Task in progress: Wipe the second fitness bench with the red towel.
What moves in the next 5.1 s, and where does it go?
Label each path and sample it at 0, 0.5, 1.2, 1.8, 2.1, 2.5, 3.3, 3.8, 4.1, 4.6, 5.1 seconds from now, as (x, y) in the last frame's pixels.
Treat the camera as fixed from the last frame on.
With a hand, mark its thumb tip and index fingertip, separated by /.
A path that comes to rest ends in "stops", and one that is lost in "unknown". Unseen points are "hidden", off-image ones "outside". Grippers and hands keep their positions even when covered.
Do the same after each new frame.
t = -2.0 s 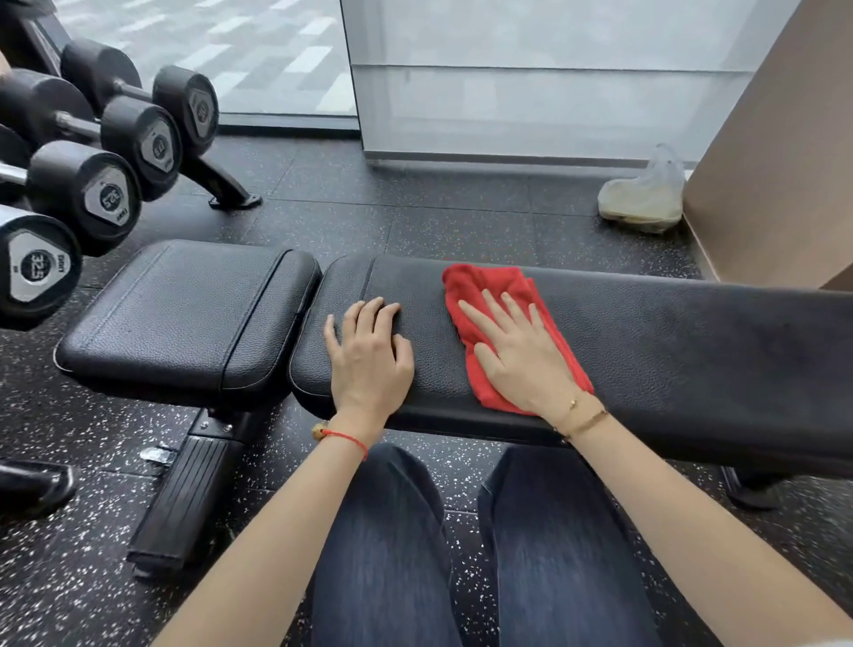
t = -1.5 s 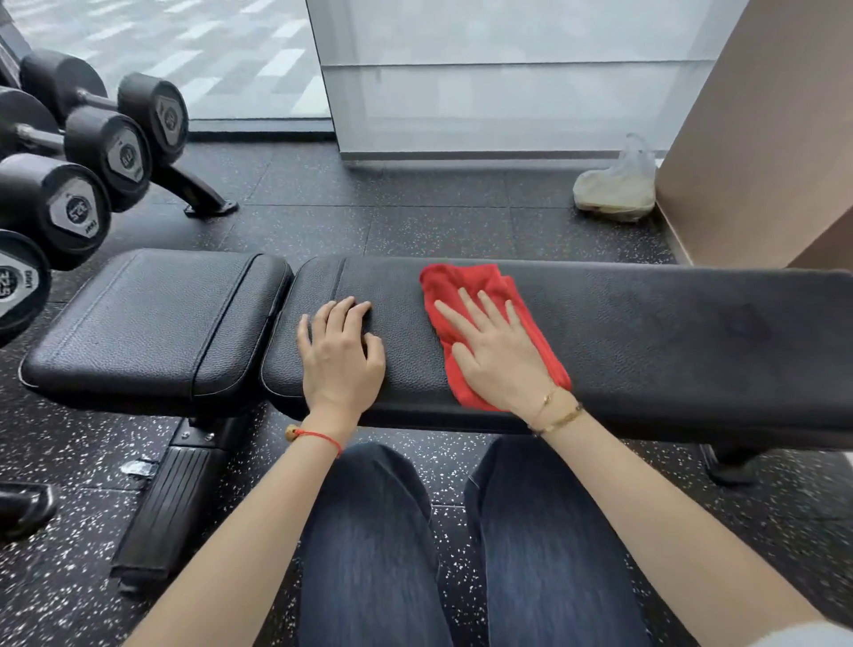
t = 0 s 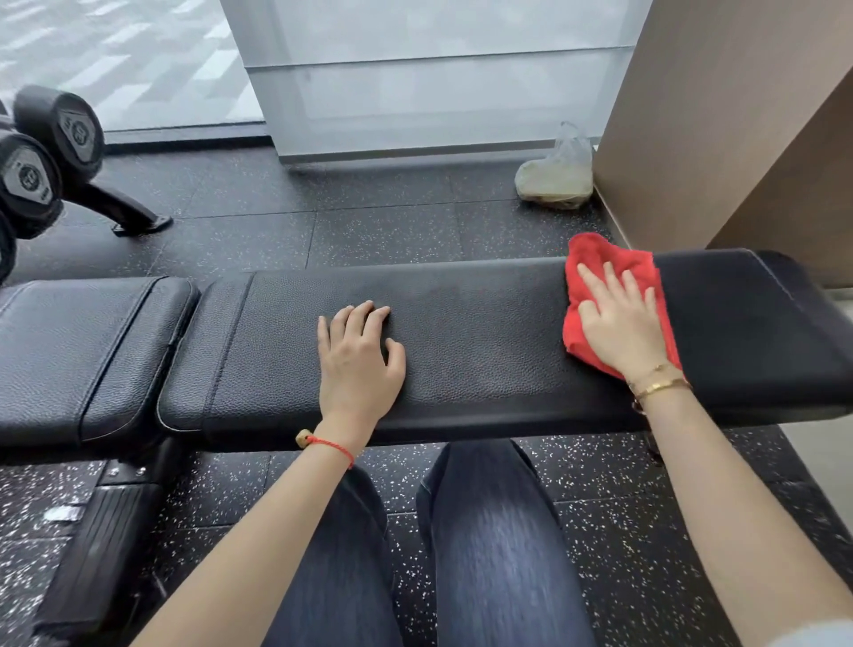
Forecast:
red towel: (617, 300) (527, 340) (274, 330) (92, 333) (75, 369) (19, 380) (37, 319) (106, 320) (92, 332) (72, 327) (34, 352)
left hand: (388, 340)/(380, 310) (389, 341)/(383, 308) (158, 380)/(166, 349) outside outside outside outside outside outside stops
right hand: (588, 304)/(585, 267) (501, 356)/(475, 314) (238, 343)/(211, 314) (52, 349)/(29, 319) (53, 384)/(16, 355) outside outside (72, 335)/(48, 303) (61, 349)/(28, 319) (42, 347)/(4, 320) outside

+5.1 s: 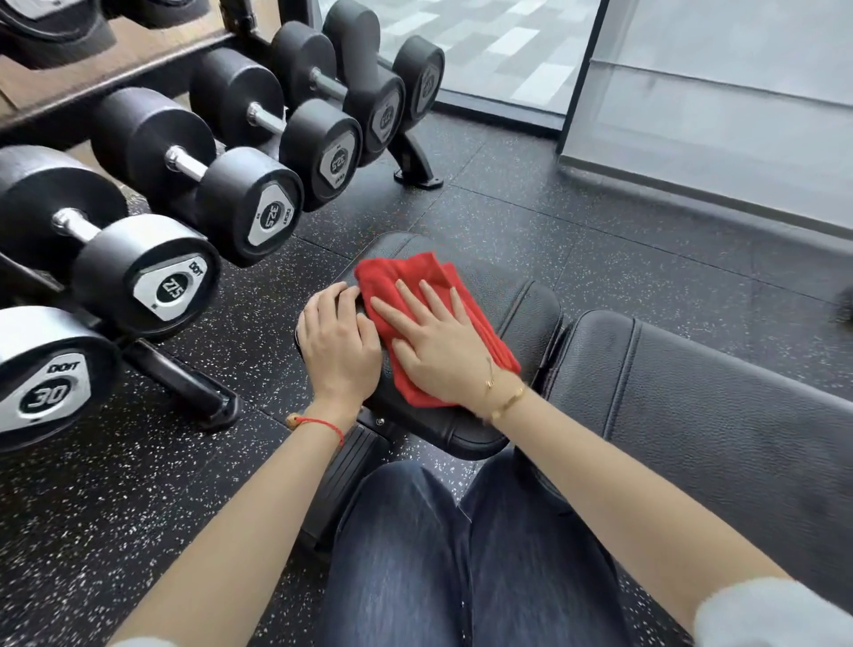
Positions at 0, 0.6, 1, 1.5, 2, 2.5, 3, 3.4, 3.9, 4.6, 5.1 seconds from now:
red towel: (429, 327) (489, 343) (432, 305) (472, 319) (447, 297) (482, 308) (496, 366) (538, 338) (604, 342) (564, 352) (619, 348)
left hand: (356, 319)/(353, 293) (359, 317)/(358, 290) (336, 318)/(323, 266) (362, 300)/(360, 272) (362, 306)/(359, 274) (363, 311)/(367, 292) (370, 316)/(370, 295) (445, 331)/(445, 304) (445, 335)/(447, 313) (445, 339)/(445, 311) (513, 367)/(515, 336)
right hand: (396, 340)/(378, 298) (453, 351)/(439, 306) (398, 313)/(383, 275) (443, 323)/(429, 285) (421, 303)/(404, 266) (456, 313)/(442, 273) (464, 372)/(452, 325) (503, 344)/(497, 299) (565, 335)/(569, 294) (519, 355)/(517, 304) (584, 342)/(584, 301)

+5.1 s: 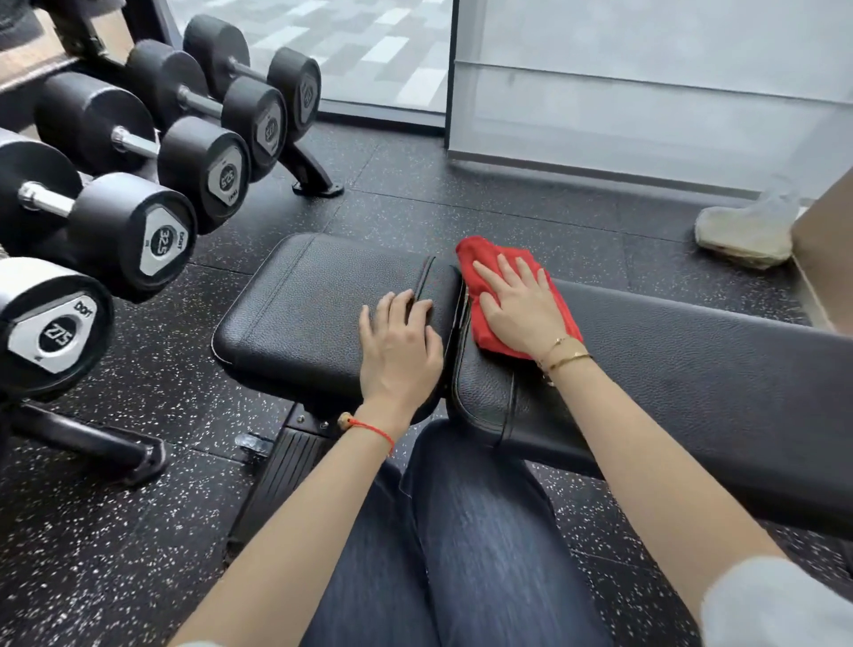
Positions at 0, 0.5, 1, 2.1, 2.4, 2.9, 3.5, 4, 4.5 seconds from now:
red towel: (513, 296) (553, 361) (556, 331) (710, 391) (724, 361) (803, 380) outside (826, 423) outside
left hand: (427, 330)/(425, 304) (436, 335)/(422, 308) (432, 335)/(423, 309) (568, 366)/(560, 336) (606, 367)/(587, 341) (613, 368)/(592, 342) (609, 371)/(589, 343) (610, 374)/(589, 343) (746, 385)/(740, 357)
right hand: (484, 297)/(478, 262) (525, 362)/(520, 318) (527, 326)/(528, 286) (684, 395)/(669, 349) (690, 364)/(683, 318) (767, 382)/(758, 336) (826, 391)/(818, 345) (796, 428)/(779, 378) (852, 458)/(836, 402)

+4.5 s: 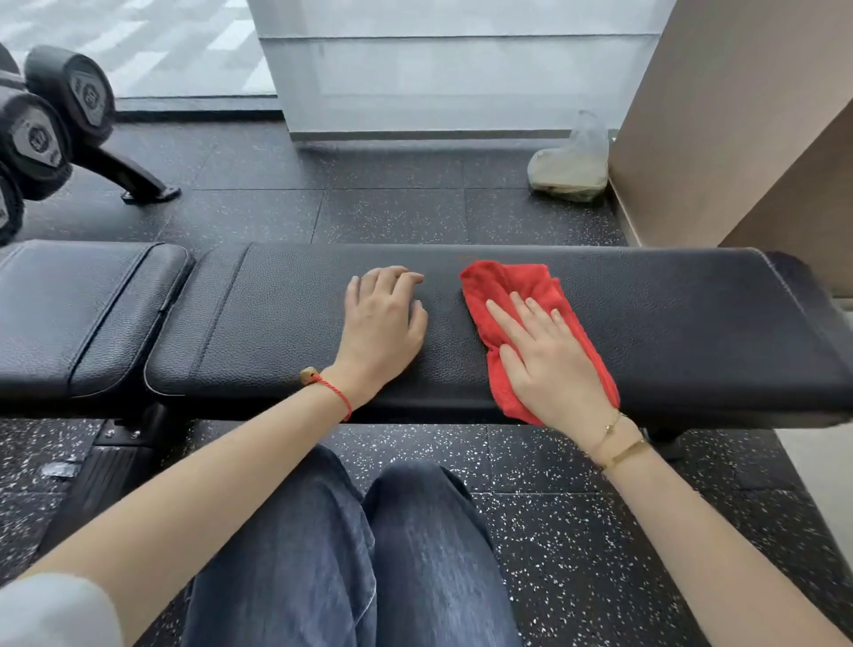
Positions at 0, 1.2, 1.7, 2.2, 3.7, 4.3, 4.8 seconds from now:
red towel: (533, 339) (595, 339) (567, 286) (514, 276) (469, 278) (562, 282) (455, 333)
left hand: (414, 303)/(416, 278) (441, 322)/(435, 295) (442, 323)/(437, 297) (383, 309)/(383, 286) (312, 312)/(310, 285) stops
right hand: (505, 347)/(493, 302) (567, 345)/(555, 301) (533, 284)/(532, 246) (482, 275)/(481, 239) (437, 282)/(431, 242) (533, 284)/(530, 246) (431, 347)/(410, 303)

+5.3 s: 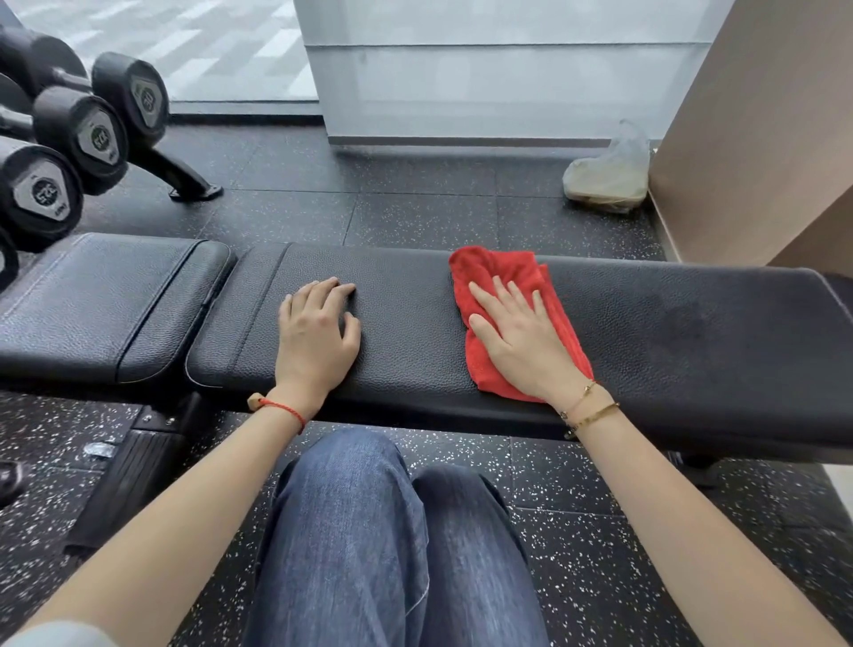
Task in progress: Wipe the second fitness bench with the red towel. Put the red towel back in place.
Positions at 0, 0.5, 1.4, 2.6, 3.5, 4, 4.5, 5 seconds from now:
red towel: (514, 320) (509, 323) (436, 297) hidden hidden hidden hidden hidden
left hand: (347, 316)/(346, 289) (384, 321)/(385, 291) (351, 282)/(355, 264) unknown
right hand: (474, 317)/(472, 281) (510, 315)/(551, 291) (438, 272)/(446, 250) unknown

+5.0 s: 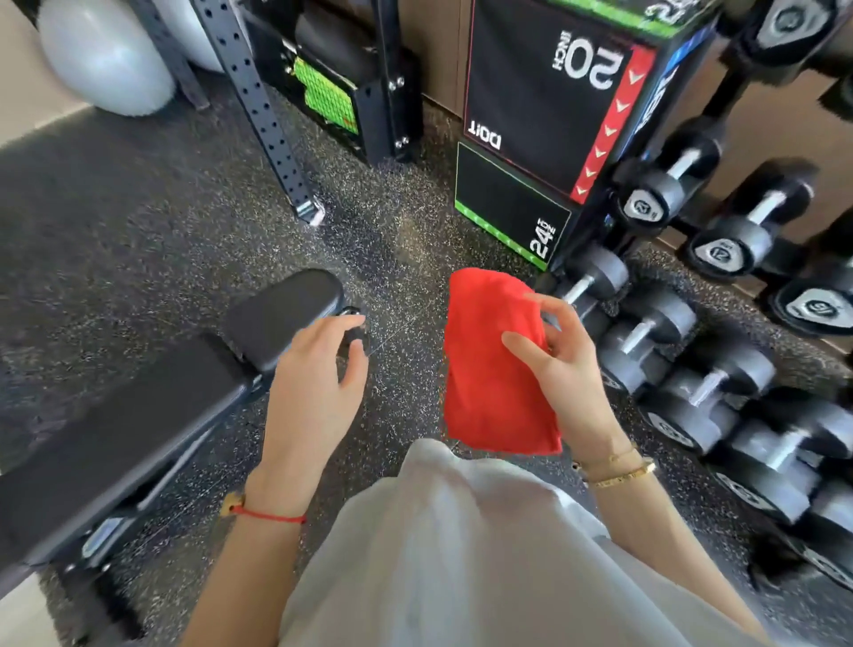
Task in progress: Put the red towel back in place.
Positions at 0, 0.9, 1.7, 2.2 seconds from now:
red towel: (497, 362) (465, 40) outside outside
left hand: (353, 347)/(358, 322) (394, 24)/(398, 16) outside outside
right hand: (503, 335)/(522, 300) (471, 23)/(486, 5) outside outside

